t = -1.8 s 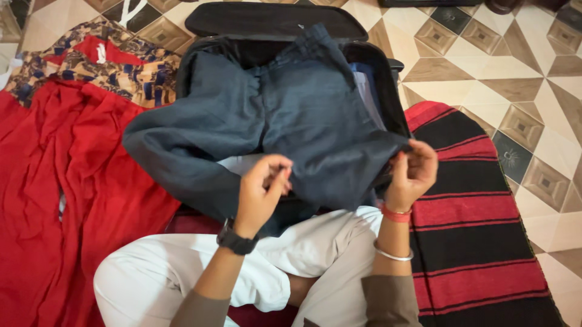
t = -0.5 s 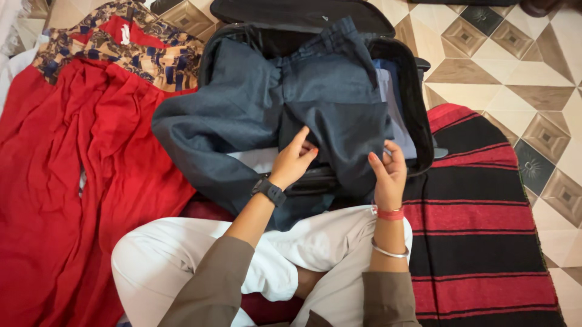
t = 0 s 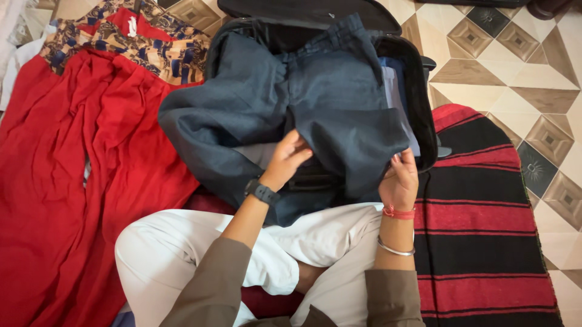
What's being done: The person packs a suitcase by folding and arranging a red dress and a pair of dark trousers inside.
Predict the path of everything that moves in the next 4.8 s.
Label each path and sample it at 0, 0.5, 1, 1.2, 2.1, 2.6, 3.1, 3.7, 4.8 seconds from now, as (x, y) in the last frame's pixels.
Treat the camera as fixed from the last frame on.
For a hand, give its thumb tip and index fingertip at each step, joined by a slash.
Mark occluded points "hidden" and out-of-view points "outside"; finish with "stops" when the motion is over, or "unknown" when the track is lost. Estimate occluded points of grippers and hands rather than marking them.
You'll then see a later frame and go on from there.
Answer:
left hand: (312, 154)/(313, 129) (311, 158)/(293, 119) (317, 166)/(318, 135) (317, 161)/(319, 144) (362, 161)/(369, 152) (293, 156)/(293, 134) (244, 150)/(237, 154) (265, 153)/(256, 162) (193, 142)/(194, 154)
right hand: (393, 159)/(397, 141) (354, 183)/(355, 174) (409, 158)/(412, 155) (403, 157)/(411, 154) (478, 130)/(475, 131) (371, 145)/(393, 133) (390, 147)/(395, 146) (384, 147)/(388, 145) (292, 179)/(297, 178)

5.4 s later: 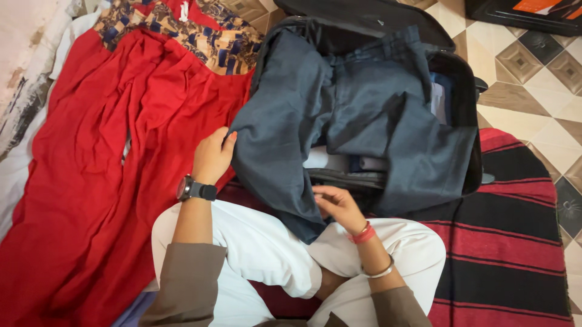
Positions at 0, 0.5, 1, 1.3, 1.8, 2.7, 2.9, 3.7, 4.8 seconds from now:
dark blue-grey trousers: (336, 118) (335, 119) (341, 118) (343, 119) (339, 118) (351, 120) stops
left hand: (234, 133)/(228, 138) (223, 124)/(229, 133) (245, 142)/(252, 133) (258, 179)/(272, 169) (249, 145)/(249, 139) (267, 143)/(268, 139) (262, 141)/(256, 144) (259, 133)/(264, 120) (267, 188)/(262, 192)
right hand: (319, 196)/(310, 189) (342, 196)/(332, 189) (331, 211)/(325, 206) (365, 203)/(356, 191) (364, 186)/(363, 179) (369, 180)/(370, 163) (370, 183)/(364, 171) (372, 151)/(388, 131) (339, 209)/(341, 211)

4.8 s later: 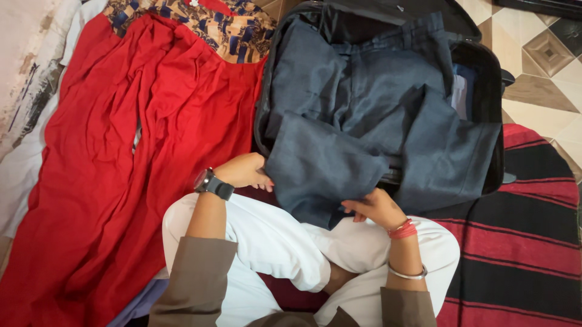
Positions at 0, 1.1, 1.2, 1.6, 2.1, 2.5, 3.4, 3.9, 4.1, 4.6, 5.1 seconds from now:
left hand: (273, 181)/(268, 185) (282, 172)/(298, 138) (281, 169)/(294, 127) (280, 154)/(294, 129) (286, 174)/(294, 165) (283, 164)/(283, 167) (298, 149)/(293, 148) (286, 146)/(288, 142) (275, 128)/(275, 129) (285, 147)/(290, 136) (294, 147)/(295, 116)
right hand: (347, 204)/(348, 206) (373, 183)/(368, 180) (363, 193)/(360, 189) (376, 188)/(369, 188) (400, 175)/(393, 174) (399, 174)/(395, 171) (342, 203)/(351, 200) (357, 205)/(354, 187) (365, 196)/(363, 179) (376, 179)/(373, 177) (416, 162)/(424, 156)

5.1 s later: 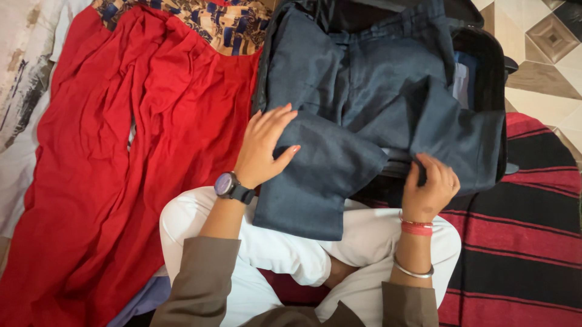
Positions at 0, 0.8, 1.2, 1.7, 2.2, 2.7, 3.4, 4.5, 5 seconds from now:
dark blue-grey trousers: (357, 107) (360, 115) (358, 114) (351, 118) (351, 118) (349, 120) (350, 154) (338, 182) (338, 185)
left hand: (293, 145)/(293, 114) (292, 149)/(292, 144) (305, 156)/(305, 154) (280, 161)/(283, 163) (272, 133)/(245, 154) (263, 126)/(247, 140) (222, 105)/(231, 125) (200, 159)/(206, 174) (253, 118)/(248, 114)
right hand: (416, 160)/(424, 154) (400, 173)/(416, 163) (406, 165)/(409, 165) (368, 226)/(367, 224) (411, 168)/(429, 164) (407, 173)/(422, 167) (480, 178)/(472, 176) (497, 208)/(488, 203) (476, 185)/(457, 189)

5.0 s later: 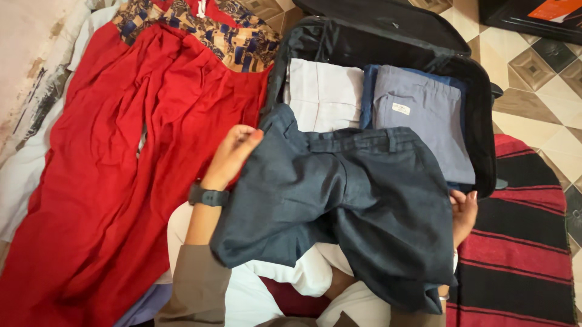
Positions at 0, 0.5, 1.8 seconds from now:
dark blue-grey trousers: (338, 200) (336, 195) (242, 211)
left hand: (257, 136)/(251, 132) (256, 133)/(247, 138) (199, 207)/(196, 193)
right hand: (468, 199)/(451, 203) (436, 181)/(434, 181) (270, 210)/(280, 223)

